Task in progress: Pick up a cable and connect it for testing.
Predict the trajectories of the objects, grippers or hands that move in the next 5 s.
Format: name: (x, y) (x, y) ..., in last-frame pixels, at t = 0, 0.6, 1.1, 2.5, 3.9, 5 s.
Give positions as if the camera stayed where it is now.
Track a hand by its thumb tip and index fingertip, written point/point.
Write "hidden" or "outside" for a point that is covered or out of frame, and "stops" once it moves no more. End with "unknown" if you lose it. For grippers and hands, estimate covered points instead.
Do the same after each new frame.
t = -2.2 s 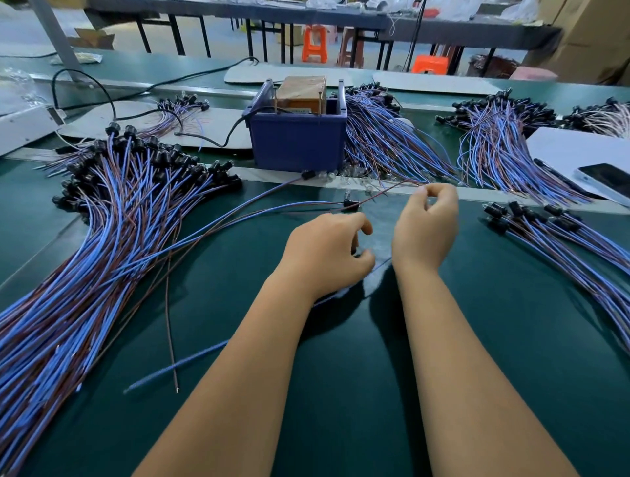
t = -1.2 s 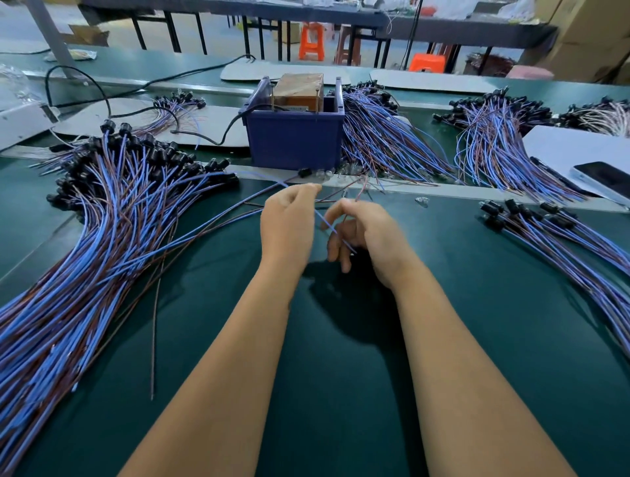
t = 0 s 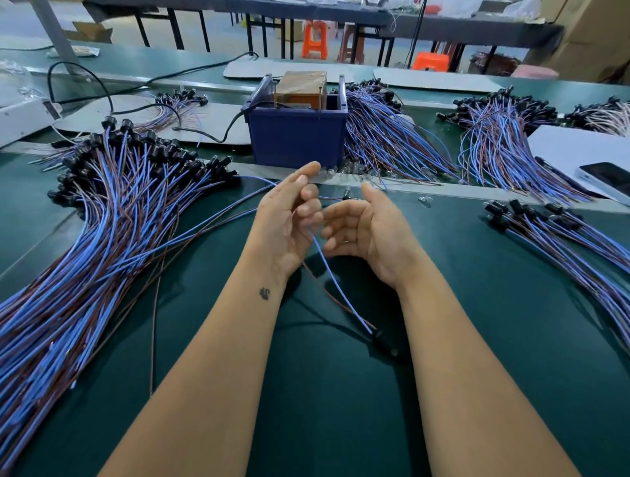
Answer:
blue and brown cable with black bulb socket: (320, 251) (323, 264) (323, 251) (286, 236) stops
left hand: (306, 179)/(318, 169) (335, 198)/(334, 226) (335, 204)/(337, 220) (274, 193)/(293, 182) (265, 189)/(281, 179) (264, 187)/(279, 175)
right hand: (355, 186)/(320, 224) (347, 195)/(326, 195) (350, 194)/(332, 197) (346, 188)/(341, 169) (354, 187)/(343, 176) (350, 184)/(338, 174)

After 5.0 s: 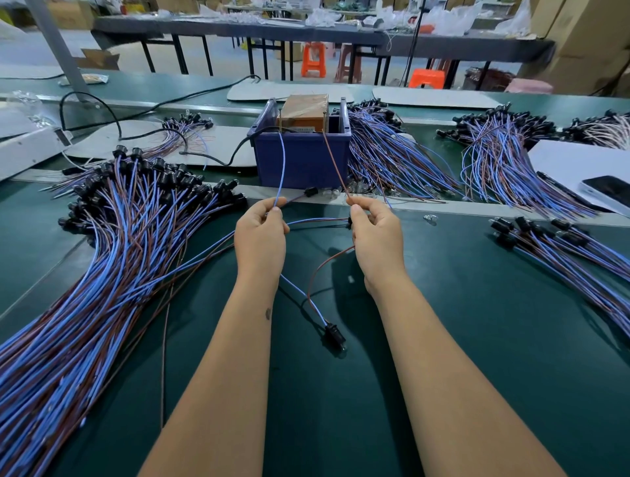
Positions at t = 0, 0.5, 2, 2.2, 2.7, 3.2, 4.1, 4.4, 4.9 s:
blue and brown cable with black bulb socket: (298, 260) (299, 259) (321, 253) (323, 252) (330, 256) (300, 223) (408, 263) (543, 314) outside
left hand: (271, 210)/(286, 199) (273, 211)/(289, 199) (322, 214)/(339, 209) (330, 213)/(344, 218) (353, 234)/(364, 232) (311, 198)/(312, 204) (404, 283)/(402, 286) (528, 330)/(544, 327) (533, 334)/(564, 335)
right hand: (356, 205)/(344, 196) (355, 206)/(345, 197) (350, 201)/(348, 187) (341, 203)/(346, 195) (338, 207)/(343, 201) (307, 252)/(306, 187) (404, 209)/(392, 216) (494, 215)/(489, 231) (569, 251)/(573, 231)

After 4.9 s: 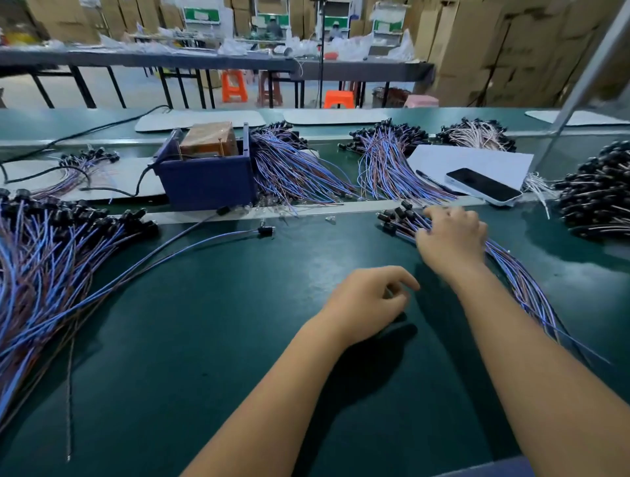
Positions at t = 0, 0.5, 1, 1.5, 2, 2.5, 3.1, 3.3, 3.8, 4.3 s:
blue and brown cable with black bulb socket: (150, 264) (150, 264) (143, 259) (185, 231) (244, 266) (245, 263) (226, 273) (225, 272) (216, 270) (213, 268)
left hand: (399, 295)/(418, 291) (224, 250)/(230, 238) (210, 248)/(218, 259) (199, 229)/(207, 216) (254, 253)/(263, 254) (232, 232)/(245, 228) (204, 230)/(220, 226) (200, 232)/(215, 226) (186, 233)/(198, 223) (182, 232)/(195, 223)
right hand: (426, 228)/(429, 213) (250, 242)/(241, 220) (250, 229)/(248, 235) (216, 275)/(219, 281) (245, 222)/(236, 236) (237, 233)/(233, 246) (263, 210)/(245, 233) (264, 218)/(255, 228) (258, 219)/(242, 218) (257, 216)/(242, 212)

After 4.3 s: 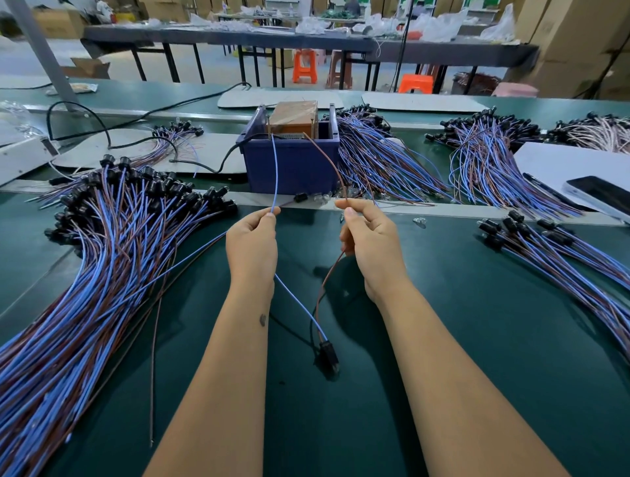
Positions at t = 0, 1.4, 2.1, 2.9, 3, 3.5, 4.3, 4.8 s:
blue and brown cable with black bulb socket: (295, 262) (294, 263) (316, 260) (356, 237) (382, 264) (629, 333) hidden hidden
blue and brown cable with black bulb socket: (206, 246) (206, 246) (206, 246) (206, 246) (206, 246) (206, 246) (206, 246) (222, 254)
left hand: (266, 218)/(281, 210) (263, 218)/(278, 209) (305, 215)/(311, 220) (347, 248)/(348, 254) (380, 277)/(381, 278) (581, 366)/(619, 340) (283, 265)/(275, 257) (243, 235)/(230, 224)
right hand: (348, 210)/(334, 204) (353, 213)/(340, 205) (319, 224)/(319, 225) (390, 204)/(376, 210) (401, 209)/(386, 216) (542, 223)/(524, 230) (332, 246)/(334, 224) (328, 252)/(324, 248)

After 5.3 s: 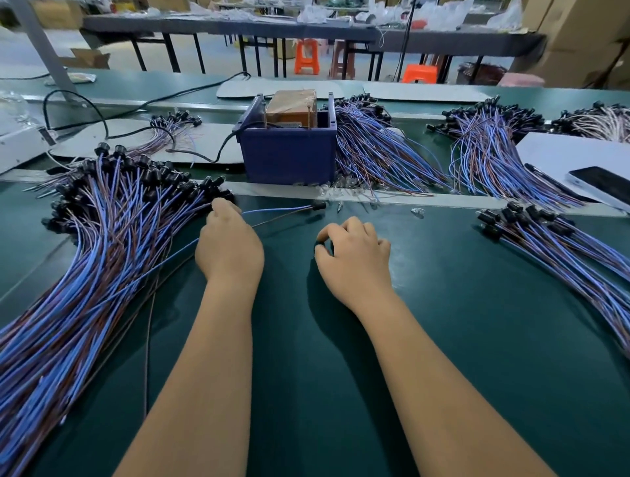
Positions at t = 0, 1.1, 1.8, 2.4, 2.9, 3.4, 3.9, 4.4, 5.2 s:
blue and brown cable with black bulb socket: (215, 231) (332, 237) (291, 250) (291, 255) (290, 252) (286, 246) stops
left hand: (225, 225)/(227, 211) (342, 240)/(338, 229) (278, 201)/(295, 200) (261, 201)/(279, 199) (257, 205)/(274, 200) (252, 205)/(268, 200) (249, 204)/(265, 198) (249, 204)/(266, 199) (243, 208)/(257, 201)
right hand: (321, 240)/(319, 240) (360, 226)/(349, 210) (337, 204)/(321, 205) (343, 213)/(333, 215) (347, 209)/(338, 212) (354, 203)/(344, 202) stops

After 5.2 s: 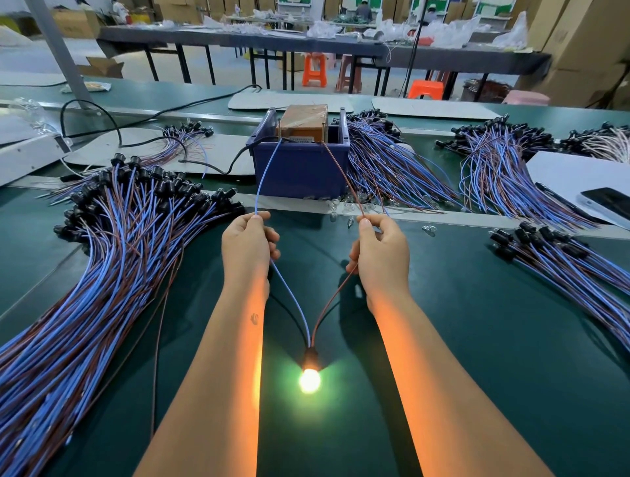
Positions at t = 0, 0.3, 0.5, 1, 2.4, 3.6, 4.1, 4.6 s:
blue and brown cable with black bulb socket: (293, 260) (294, 260) (294, 260) (314, 264) (423, 286) hidden hidden hidden
left hand: (254, 222)/(269, 215) (254, 222)/(270, 215) (254, 222)/(271, 216) (316, 218)/(332, 221) (438, 300)/(435, 302) (325, 252)/(337, 252) (259, 238)/(243, 237) (246, 239)/(238, 237)
right hand: (368, 220)/(357, 218) (368, 220)/(357, 218) (369, 221)/(357, 217) (321, 234)/(324, 224) (429, 233)/(423, 249) (346, 241)/(337, 229) (309, 253)/(303, 254) (307, 254)/(302, 255)

